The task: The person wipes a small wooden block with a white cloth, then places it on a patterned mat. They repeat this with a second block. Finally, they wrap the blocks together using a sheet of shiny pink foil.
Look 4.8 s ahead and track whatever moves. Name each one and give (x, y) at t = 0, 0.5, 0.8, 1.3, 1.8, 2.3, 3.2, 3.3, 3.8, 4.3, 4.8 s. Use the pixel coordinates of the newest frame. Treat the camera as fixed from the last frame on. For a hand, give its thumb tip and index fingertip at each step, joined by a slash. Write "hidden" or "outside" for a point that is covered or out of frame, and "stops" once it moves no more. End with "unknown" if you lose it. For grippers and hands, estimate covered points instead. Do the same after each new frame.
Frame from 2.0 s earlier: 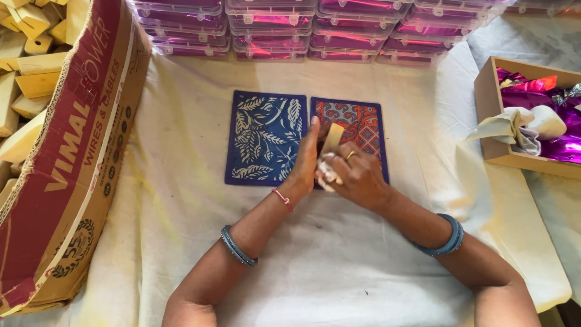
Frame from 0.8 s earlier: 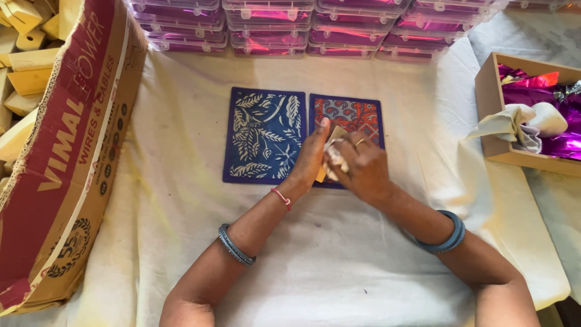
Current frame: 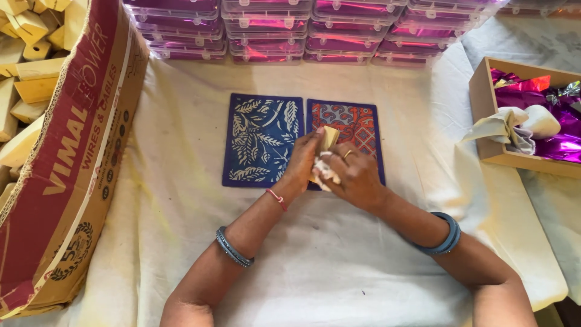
crumpled white cloth: (326, 172) (348, 144) (326, 175) (351, 142) (351, 143) (327, 171) (334, 163) (326, 172) (338, 156) (326, 172) (329, 169)
left hand: (320, 129)/(334, 137) (328, 131)/(340, 147) (322, 130)/(333, 142) (329, 132)/(339, 144) (324, 129)/(338, 138) (323, 129)/(329, 139) (324, 127)/(335, 137) (321, 126)/(331, 138) (326, 130)/(336, 140) (325, 130)/(336, 135) (310, 125)/(330, 135)
right hand: (317, 172)/(324, 157) (342, 135)/(351, 128) (316, 176)/(323, 162) (344, 136)/(352, 128) (344, 134)/(353, 129) (317, 172)/(325, 157) (325, 160)/(332, 148) (318, 171)/(324, 159) (329, 153)/(337, 143) (319, 172)/(326, 158) (319, 167)/(326, 155)

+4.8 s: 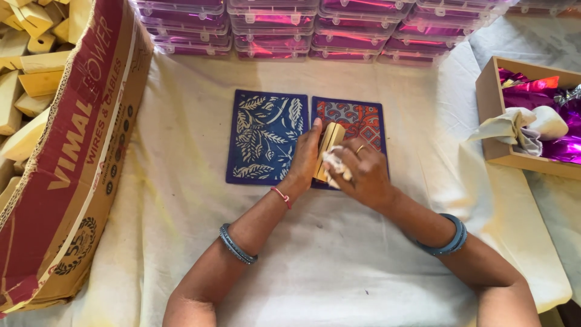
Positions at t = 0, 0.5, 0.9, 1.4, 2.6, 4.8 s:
slotted wooden block: (329, 152) (333, 153) (328, 146) (252, 126) (246, 116) (246, 116)
crumpled white cloth: (336, 166) (358, 142) (355, 141) (360, 141) stops
left hand: (316, 121)/(337, 132) (335, 127)/(345, 129) (340, 134)/(336, 120) (259, 138)/(244, 103) (184, 94)/(170, 68) unknown
right hand: (326, 165)/(333, 152) (351, 132)/(360, 127) (348, 130)/(360, 128) (351, 126)/(364, 129) (352, 128)/(362, 130) (355, 129)/(367, 129)

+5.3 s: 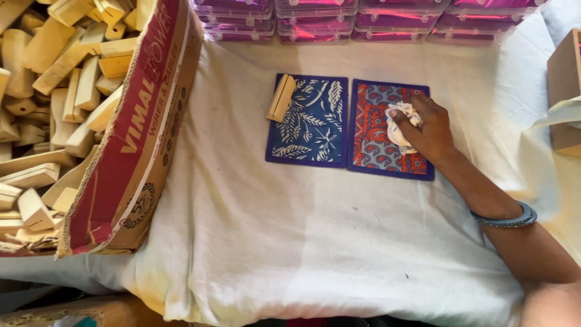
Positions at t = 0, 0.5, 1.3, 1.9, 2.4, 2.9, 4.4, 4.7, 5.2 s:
slotted wooden block: hidden (79, 99) (383, 136) (378, 145) (378, 136) (377, 142) (371, 137) (371, 142) (375, 146)
crumpled white cloth: (403, 125) (403, 130) (430, 106) (383, 139) (379, 165) (384, 133) (369, 156) (399, 127) (405, 128)
right hand: (394, 113)/(403, 107) (394, 118)/(405, 112) (435, 86)/(432, 86) (379, 141)/(379, 121) (372, 167)/(373, 152) (376, 133)/(381, 117) (363, 163)/(363, 142) (395, 129)/(398, 109) (398, 120)/(402, 110)

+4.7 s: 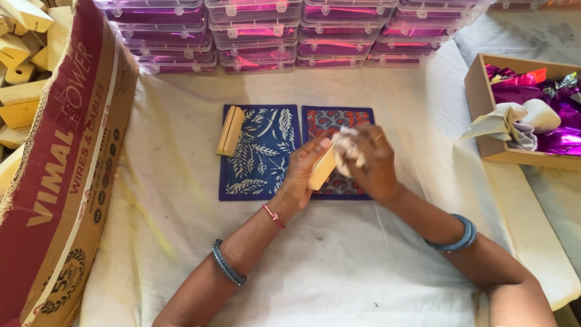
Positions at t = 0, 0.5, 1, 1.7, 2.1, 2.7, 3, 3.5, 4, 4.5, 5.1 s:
slotted wooden block: (324, 164) (328, 167) (317, 158) (322, 150) (330, 168) (326, 169) (322, 165) (317, 153) (319, 152) (323, 157) (324, 160)
crumpled white cloth: (348, 150) (353, 150) (318, 195) (326, 183) (352, 149) (349, 155) (341, 155) (320, 186) (322, 182) (332, 176) (350, 148)
left hand: (321, 140)/(333, 136) (331, 151)/(342, 149) (310, 140)/(321, 136) (313, 139)/(327, 144) (328, 150)/(339, 165) (327, 150)/(340, 161) (317, 145)/(329, 138) (307, 141)/(317, 131) (308, 136)/(332, 141) (310, 134)/(337, 139) (322, 143)/(338, 157)
right hand: (345, 152)/(345, 132) (346, 143)/(349, 133) (319, 210)/(303, 191) (327, 183)/(320, 165) (349, 146)/(347, 129) (339, 155)/(348, 137) (335, 162)/(339, 138) (322, 196)/(306, 178) (326, 194)/(311, 171) (330, 183)/(321, 162) (346, 148)/(344, 128)

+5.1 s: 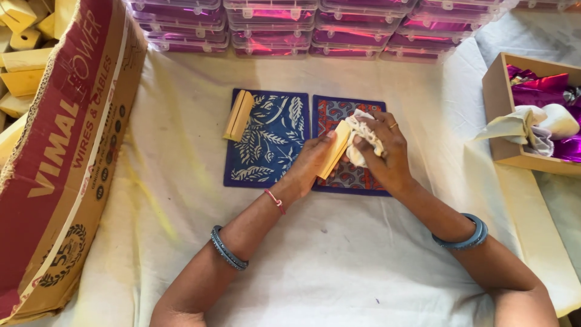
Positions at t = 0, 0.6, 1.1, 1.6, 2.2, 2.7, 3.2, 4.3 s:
slotted wooden block: (334, 150) (331, 146) (337, 156) (327, 146) (330, 147) (328, 150) (323, 139) (329, 158)
crumpled white cloth: (363, 138) (341, 163) (368, 145) (348, 151) (358, 138) (342, 166) (360, 151) (356, 145)
left hand: (334, 132)/(348, 148) (323, 131)/(339, 137) (339, 131)/(348, 153) (323, 127)/(337, 132) (328, 127)/(337, 120) (323, 131)/(331, 123) (314, 123)/(309, 116) (320, 123)/(342, 125)
right hand: (359, 138)/(358, 118) (343, 173)/(331, 152) (357, 146)/(358, 133) (346, 162)/(338, 136) (351, 142)/(353, 118) (346, 178)/(331, 151) (355, 156)/(358, 136) (353, 149)/(348, 128)

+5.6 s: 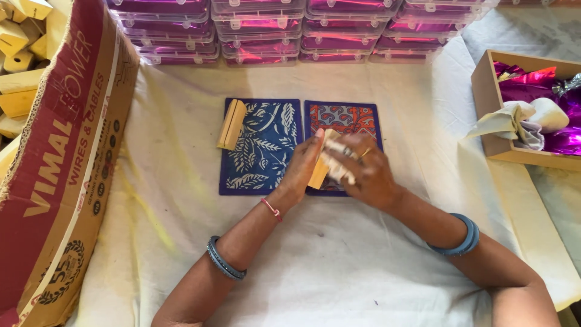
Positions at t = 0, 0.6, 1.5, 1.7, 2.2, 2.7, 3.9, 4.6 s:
slotted wooden block: (323, 160) (317, 150) (330, 160) (330, 159) (330, 158) (308, 146) (319, 150) (315, 152)
crumpled white cloth: (338, 162) (329, 184) (355, 150) (356, 148) (360, 142) (347, 157) (334, 169) (344, 162)
left hand: (317, 132)/(336, 139) (314, 129)/(324, 137) (341, 158)/(345, 138) (341, 157)/(344, 138) (339, 154)/(343, 133) (308, 134)/(295, 107) (309, 125)/(330, 133) (312, 130)/(329, 135)
right hand: (340, 172)/(327, 150) (326, 190)/(314, 181) (351, 149)/(348, 131) (353, 150)/(351, 132) (360, 147)/(353, 121) (345, 161)/(339, 139) (338, 183)/(317, 161) (346, 174)/(336, 149)

